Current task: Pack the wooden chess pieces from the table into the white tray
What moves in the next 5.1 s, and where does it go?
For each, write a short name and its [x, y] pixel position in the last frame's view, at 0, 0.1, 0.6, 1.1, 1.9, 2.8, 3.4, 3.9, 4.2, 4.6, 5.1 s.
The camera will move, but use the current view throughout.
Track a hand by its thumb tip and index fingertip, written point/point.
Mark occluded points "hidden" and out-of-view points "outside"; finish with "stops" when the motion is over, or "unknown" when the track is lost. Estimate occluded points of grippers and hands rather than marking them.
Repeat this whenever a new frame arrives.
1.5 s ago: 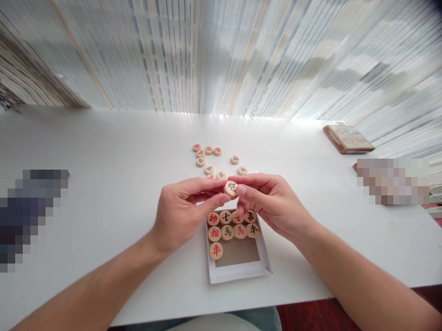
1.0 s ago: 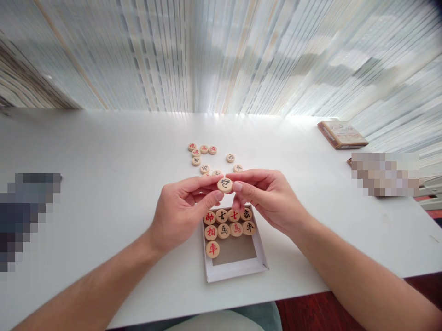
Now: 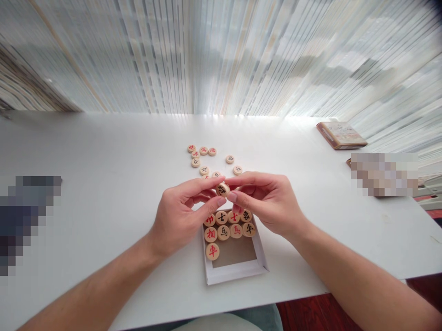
round wooden chess piece with black 炮 character: [222, 190] [223, 191] [224, 189] [224, 190] [226, 193] [228, 196] [228, 199] [227, 197] [230, 203] [228, 195] [225, 192]
left hand: [227, 199]/[229, 179] [228, 200]/[229, 180] [227, 196]/[233, 178] [222, 191]/[234, 183] [222, 193]/[233, 182] [230, 205]/[239, 187] [227, 206]/[240, 191] [232, 209]/[233, 188] [234, 213]/[238, 200] [228, 204]/[232, 188] [229, 194]/[227, 189]
right hand: [223, 204]/[225, 183] [223, 205]/[225, 184] [223, 202]/[221, 183] [223, 198]/[227, 190] [223, 196]/[226, 190] [222, 205]/[231, 193] [221, 212]/[235, 197] [226, 217]/[229, 193] [225, 218]/[234, 202] [228, 208]/[230, 191] [224, 208]/[225, 187]

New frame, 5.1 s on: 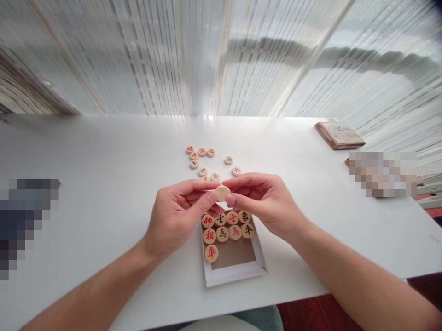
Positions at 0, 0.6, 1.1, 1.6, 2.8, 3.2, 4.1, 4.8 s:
round wooden chess piece with black 炮 character: [222, 193] [222, 197] [226, 196] [222, 198] [228, 253] [226, 250] stops
left hand: [226, 195]/[225, 190] [223, 192]/[229, 185] [225, 196]/[226, 186] [222, 196]/[222, 190] [209, 184]/[214, 191] [208, 185]/[214, 192] [183, 164]/[189, 169] [192, 170]/[198, 175]
right hand: [222, 210]/[223, 188] [220, 206]/[220, 196] [218, 204]/[224, 197] [225, 204]/[219, 197] [233, 258]/[228, 256] [230, 253]/[227, 256] [256, 146]/[257, 157] [228, 163]/[228, 162]

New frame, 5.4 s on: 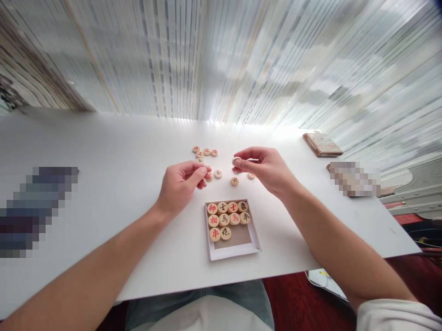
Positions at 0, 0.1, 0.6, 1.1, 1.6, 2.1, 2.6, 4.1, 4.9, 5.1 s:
round wooden chess piece with black 炮 character: [236, 163] [232, 167] [229, 182] [229, 183] [230, 184] [228, 184] [229, 180] [233, 193] [233, 189] [231, 185]
left hand: [209, 168]/[211, 172] [215, 172]/[215, 174] [234, 195]/[231, 184] [232, 188]/[233, 183] [234, 188]/[233, 184] [234, 185]/[231, 179] [236, 188]/[231, 177] [233, 200]/[239, 193] [233, 197]/[240, 185] [229, 192]/[236, 180]
right hand: [230, 161]/[233, 158] [230, 168]/[230, 164] [227, 188]/[230, 180] [227, 191]/[232, 187] [226, 192]/[232, 188] [230, 184]/[228, 179] [232, 185]/[230, 175] [228, 208]/[231, 194] [231, 195]/[225, 185] [230, 193]/[229, 181]

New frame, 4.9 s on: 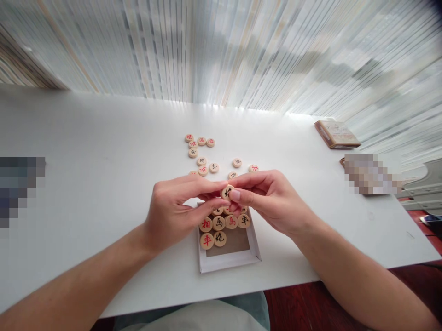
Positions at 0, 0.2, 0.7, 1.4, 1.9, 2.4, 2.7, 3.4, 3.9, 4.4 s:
round wooden chess piece with black 炮 character: [228, 193] [226, 187] [227, 186] [226, 180] [224, 183] [226, 186] [227, 188] [228, 192] [228, 191] [230, 194]
left hand: [228, 200]/[238, 187] [223, 193]/[232, 180] [229, 194]/[226, 180] [229, 188]/[227, 176] [228, 186]/[233, 188] [232, 192]/[234, 183] [230, 192]/[234, 184] [230, 202]/[233, 185] [230, 204]/[233, 185] [229, 205]/[235, 189]
right hand: [226, 199]/[218, 186] [225, 197]/[223, 181] [224, 201]/[224, 177] [230, 184]/[220, 172] [226, 190]/[225, 176] [222, 196]/[224, 180] [225, 187]/[225, 179] [221, 204]/[223, 183] [226, 192]/[224, 185] [223, 206]/[225, 190]

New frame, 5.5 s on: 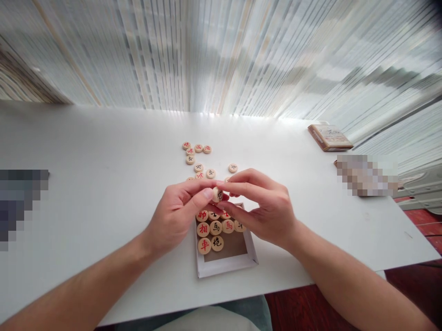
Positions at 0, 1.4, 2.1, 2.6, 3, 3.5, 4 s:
round wooden chess piece with black 炮 character: [217, 194] [217, 244] stops
left hand: [216, 189]/[230, 185] [205, 183]/[212, 191] [198, 177]/[206, 181] [198, 178]/[206, 182] [194, 173]/[201, 176] [165, 153]/[174, 156] [180, 164]/[184, 165]
right hand: [221, 201]/[211, 190] [218, 248]/[225, 255] [226, 227]/[226, 223] [223, 250]/[230, 256] [225, 237]/[230, 244] [246, 161]/[243, 167] [234, 168]/[229, 166]

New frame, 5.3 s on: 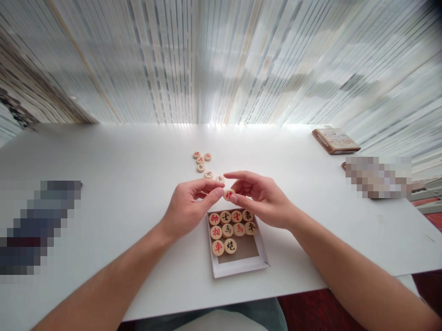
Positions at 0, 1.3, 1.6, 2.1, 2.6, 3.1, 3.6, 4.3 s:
round wooden chess piece with red 炮 character: [229, 195] [230, 200] [232, 198] [233, 195] [236, 202] stops
left hand: [225, 190]/[226, 187] [227, 196]/[233, 195] [232, 204]/[236, 192] [232, 202]/[234, 189] [234, 207]/[237, 198] [234, 211]/[238, 198] [234, 210]/[239, 201] [232, 212]/[236, 205]
right hand: [228, 197]/[221, 179] [229, 213]/[232, 200] [230, 208]/[234, 196] [233, 200]/[230, 188] [231, 216]/[232, 202] [235, 203]/[231, 199] [233, 224]/[235, 203] [233, 217]/[230, 203]

